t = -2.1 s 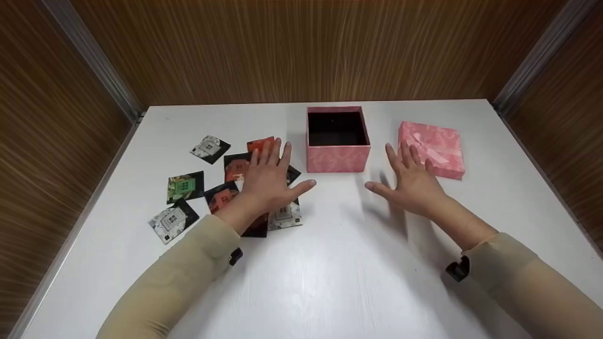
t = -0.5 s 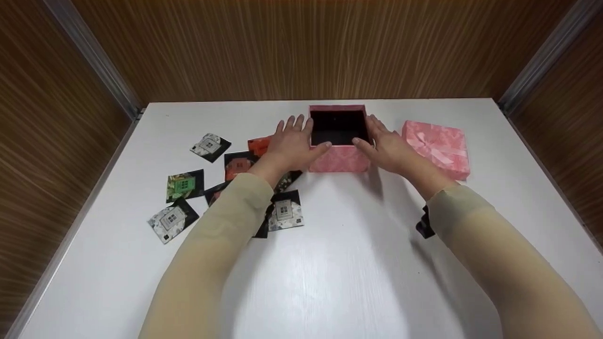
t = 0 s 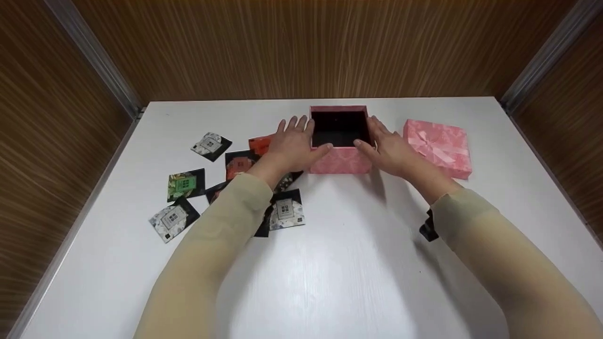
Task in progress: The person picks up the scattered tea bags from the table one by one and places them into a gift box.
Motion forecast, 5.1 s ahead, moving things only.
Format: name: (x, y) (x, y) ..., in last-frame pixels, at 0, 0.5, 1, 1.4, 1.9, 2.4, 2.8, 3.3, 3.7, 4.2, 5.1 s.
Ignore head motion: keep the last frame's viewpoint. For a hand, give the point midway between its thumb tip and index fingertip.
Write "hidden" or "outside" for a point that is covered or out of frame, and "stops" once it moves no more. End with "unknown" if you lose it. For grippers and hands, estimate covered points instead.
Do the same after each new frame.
open pink gift box: (340, 140) (340, 146) (340, 152) (340, 159) (342, 166) (343, 177) (345, 187) (346, 196) stops
left hand: (327, 132) (327, 138) (326, 145) (326, 150) (326, 159) (327, 170) (327, 182) (327, 191) (327, 192) (327, 192) (286, 161)
right hand: (366, 128) (367, 134) (368, 142) (369, 147) (370, 157) (372, 168) (375, 181) (375, 189) (379, 185) (375, 180) (375, 181)

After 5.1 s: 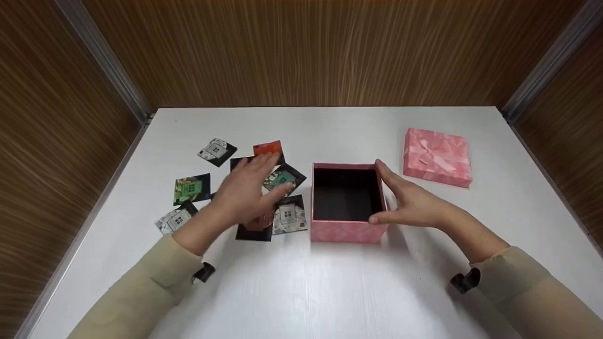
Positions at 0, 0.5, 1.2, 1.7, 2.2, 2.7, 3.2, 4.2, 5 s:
white and black tea bag: (175, 220) (175, 220) (175, 220) (181, 222) (182, 222) (182, 222) (185, 204) (296, 158) (341, 177)
left hand: (289, 167) (200, 148) (183, 195) (187, 207) (192, 210) (191, 209) (194, 186) (298, 154) (342, 175)

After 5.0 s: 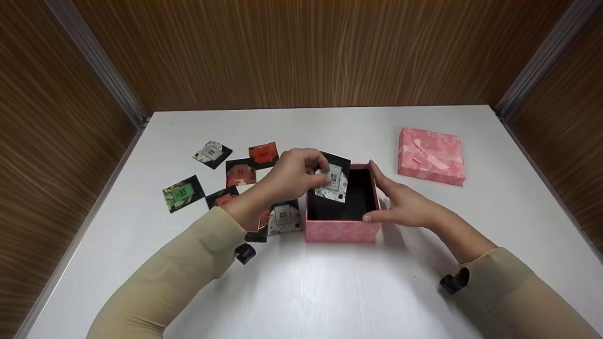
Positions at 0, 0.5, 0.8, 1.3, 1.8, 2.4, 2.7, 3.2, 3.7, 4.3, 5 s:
white and black tea bag: (333, 177) (342, 185) (343, 192) (350, 196) (353, 199) (353, 202) (351, 203) stops
left hand: (335, 175) (346, 183) (347, 184) (354, 186) (353, 189) (347, 190) (348, 188) (325, 151) (218, 129) (178, 161) (187, 177)

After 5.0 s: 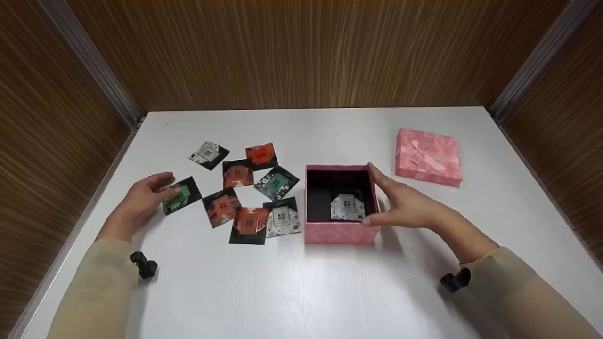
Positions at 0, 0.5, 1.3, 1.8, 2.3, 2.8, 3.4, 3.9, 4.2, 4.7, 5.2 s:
light green and black tea bag: (180, 195) (179, 194) (179, 194) (176, 193) (179, 178) (201, 169) (234, 156) (277, 156) (302, 159) (325, 166) (342, 183)
left hand: (183, 179) (186, 184) (184, 180) (182, 177) (182, 164) (205, 154) (230, 149) (273, 153) (297, 157) (322, 163) (343, 179)

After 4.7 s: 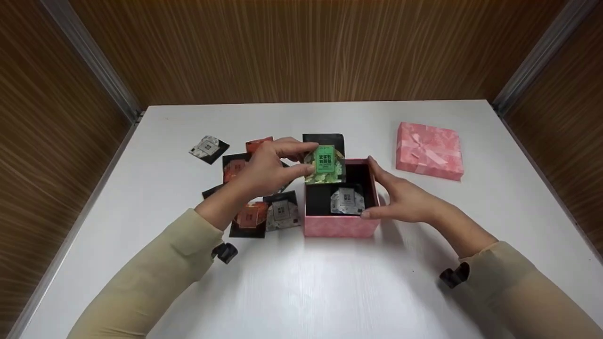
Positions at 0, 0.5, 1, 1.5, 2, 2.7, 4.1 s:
light green and black tea bag: (324, 158) (341, 177) (349, 190) (351, 195) stops
left hand: (321, 156) (342, 172) (354, 182) (353, 189) (344, 194) (351, 187) (228, 113)

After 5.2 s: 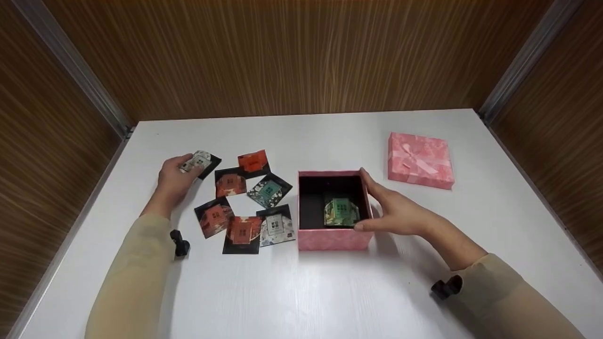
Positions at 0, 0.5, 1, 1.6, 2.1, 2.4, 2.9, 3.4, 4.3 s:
white and black tea bag: (202, 164) (202, 164) (203, 165) (201, 165) (185, 161) (187, 151) (228, 142) (284, 158) (327, 186)
left hand: (202, 158) (205, 163) (204, 165) (200, 164) (187, 159) (185, 149) (224, 139) (281, 154) (328, 182)

